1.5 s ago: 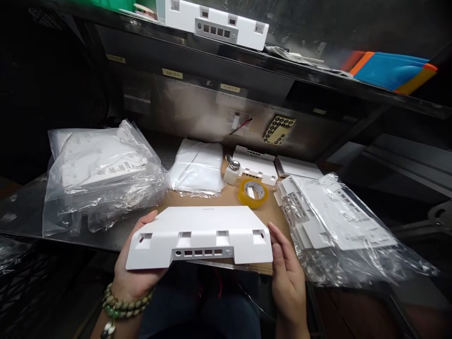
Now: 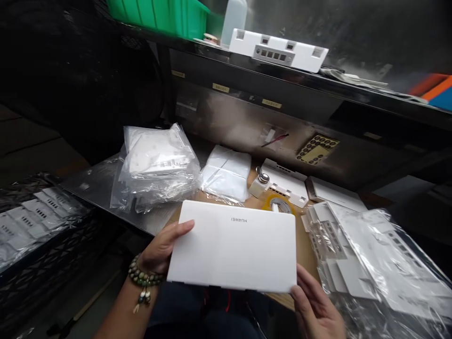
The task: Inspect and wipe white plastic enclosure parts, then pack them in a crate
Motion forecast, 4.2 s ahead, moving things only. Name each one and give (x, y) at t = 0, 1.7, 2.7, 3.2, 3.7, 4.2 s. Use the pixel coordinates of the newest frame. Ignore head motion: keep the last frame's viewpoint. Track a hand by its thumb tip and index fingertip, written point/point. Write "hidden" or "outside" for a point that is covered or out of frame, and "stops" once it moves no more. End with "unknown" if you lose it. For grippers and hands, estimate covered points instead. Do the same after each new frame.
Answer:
white Huawei enclosure cover: (234, 247) (211, 219) (215, 224) (218, 228) (222, 224) (228, 224)
small white wiping pad: hidden hidden (276, 229) (296, 237) (237, 259) (194, 271)
left hand: (195, 224)/(204, 227) (182, 220)/(197, 212) (191, 228)/(200, 217) (184, 232)/(202, 214) (201, 225)/(217, 206) (216, 227)/(226, 202)
right hand: (291, 287)/(291, 266) (270, 200)/(277, 201) (279, 235)/(283, 227) (295, 244)/(298, 238) (243, 265)/(240, 253) (211, 277)/(201, 269)

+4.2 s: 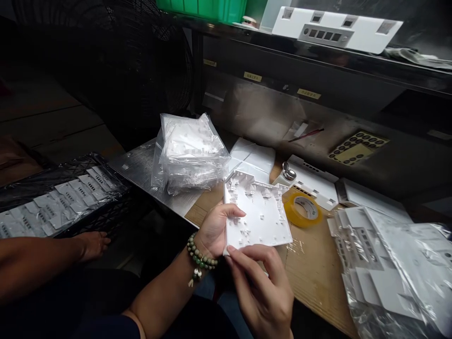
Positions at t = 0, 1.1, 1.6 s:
white Huawei enclosure cover: (257, 215) (233, 237) (250, 235)
small white wiping pad: (227, 251) (325, 218) (325, 215)
left hand: (246, 216)/(254, 193) (197, 225)/(208, 210) (227, 229)/(238, 209)
right hand: (242, 260)/(235, 251) (327, 222)/(327, 214) (323, 219)/(328, 214)

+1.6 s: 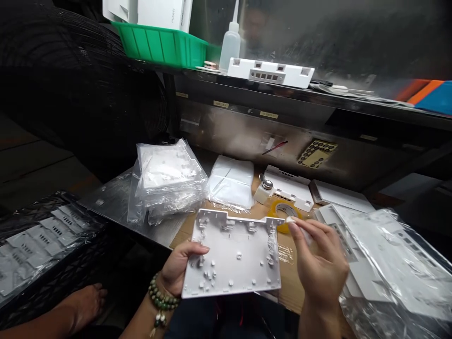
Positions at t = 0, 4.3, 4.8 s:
left hand: (210, 252)/(220, 228) (235, 196)/(234, 189) (231, 189)/(229, 186)

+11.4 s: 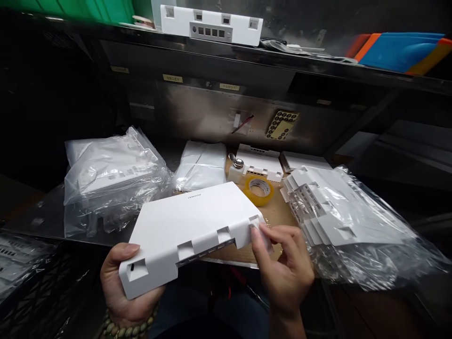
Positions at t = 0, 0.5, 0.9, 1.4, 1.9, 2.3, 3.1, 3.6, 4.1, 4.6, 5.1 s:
white Huawei enclosure cover: (192, 231) (186, 227) (184, 228) (212, 218) (205, 217) (203, 219) (213, 216) (209, 208) (214, 226) (217, 227) (217, 232)
small white wiping pad: (256, 226) (270, 240) (289, 279) (283, 244) (216, 246) (172, 256) (304, 240) (294, 236) (278, 226) (278, 227) (284, 227)
left hand: (133, 251)/(151, 202) (117, 259)/(131, 207) (115, 262)/(129, 205) (159, 214)/(168, 202) (167, 208)/(181, 196) (182, 214)/(201, 195) (166, 211)/(171, 204) (141, 207)/(170, 195) (139, 218)/(179, 211) (148, 216)/(184, 213) (185, 222)/(186, 214)
right hand: (255, 233)/(258, 227) (268, 245)/(274, 235) (286, 278)/(289, 265) (276, 245)/(280, 239) (220, 251)/(218, 241) (189, 255)/(173, 249) (298, 238)/(310, 235) (299, 230)/(293, 226) (277, 227)/(271, 222) (277, 228)/(270, 223) (287, 231)/(287, 225)

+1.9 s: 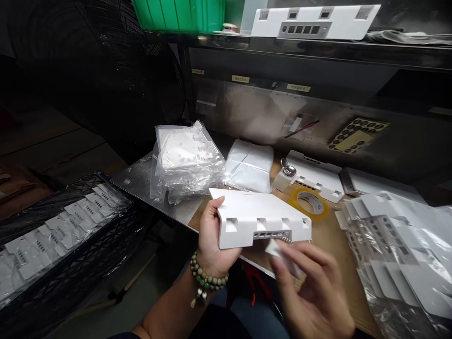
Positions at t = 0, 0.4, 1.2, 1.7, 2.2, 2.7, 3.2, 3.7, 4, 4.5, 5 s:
white Huawei enclosure cover: (260, 217) (259, 217) (266, 218) (261, 208) (264, 228) (265, 230) (265, 235) (287, 247) (285, 242) (254, 224) (243, 213)
small white wiping pad: (275, 250) (233, 243) (396, 286) (367, 275) (341, 254) (342, 255) (351, 258) (360, 274) (380, 291) (329, 225) (212, 252)
left hand: (225, 197)/(240, 190) (240, 207)/(258, 193) (221, 200)/(228, 194) (201, 191)/(226, 186) (200, 199)/(231, 203) (206, 199)/(234, 206) (235, 214)/(235, 207) (255, 243)/(263, 243) (213, 197)/(239, 190) (225, 197)/(247, 193) (228, 207)/(258, 196)
right hand: (277, 256)/(281, 246) (245, 247)/(238, 237) (388, 281)/(407, 284) (380, 271)/(366, 262) (342, 255)/(328, 246) (343, 257)/(327, 246) (356, 265)/(352, 257) (375, 266)/(352, 264) (395, 287)/(369, 268) (323, 233)/(330, 223) (226, 257)/(214, 247)

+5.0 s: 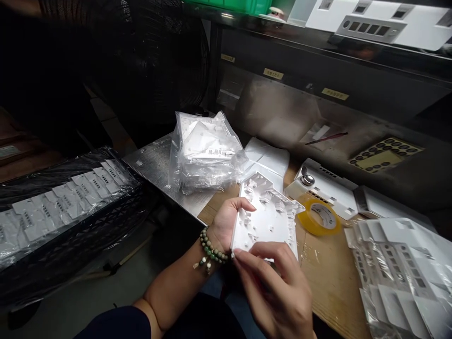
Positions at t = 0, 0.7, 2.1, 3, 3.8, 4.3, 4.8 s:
white Huawei enclosure cover: (267, 218) (268, 219) (256, 247) (289, 264) (259, 242) (249, 238) (173, 256)
small white wiping pad: (234, 253) (280, 264) (356, 242) (311, 216) hidden hidden hidden
left hand: (253, 209)/(284, 203) (238, 205)/(267, 189) (215, 222)/(246, 198) (291, 269)/(291, 210) (222, 196)/(250, 204) (206, 193)/(235, 198) (130, 221)/(151, 210)
right hand: (246, 260)/(238, 250) (291, 272)/(288, 265) (366, 256)/(370, 248) (320, 231)/(325, 221) (317, 207)/(323, 209) (265, 292)/(262, 289) (247, 291)/(243, 291)

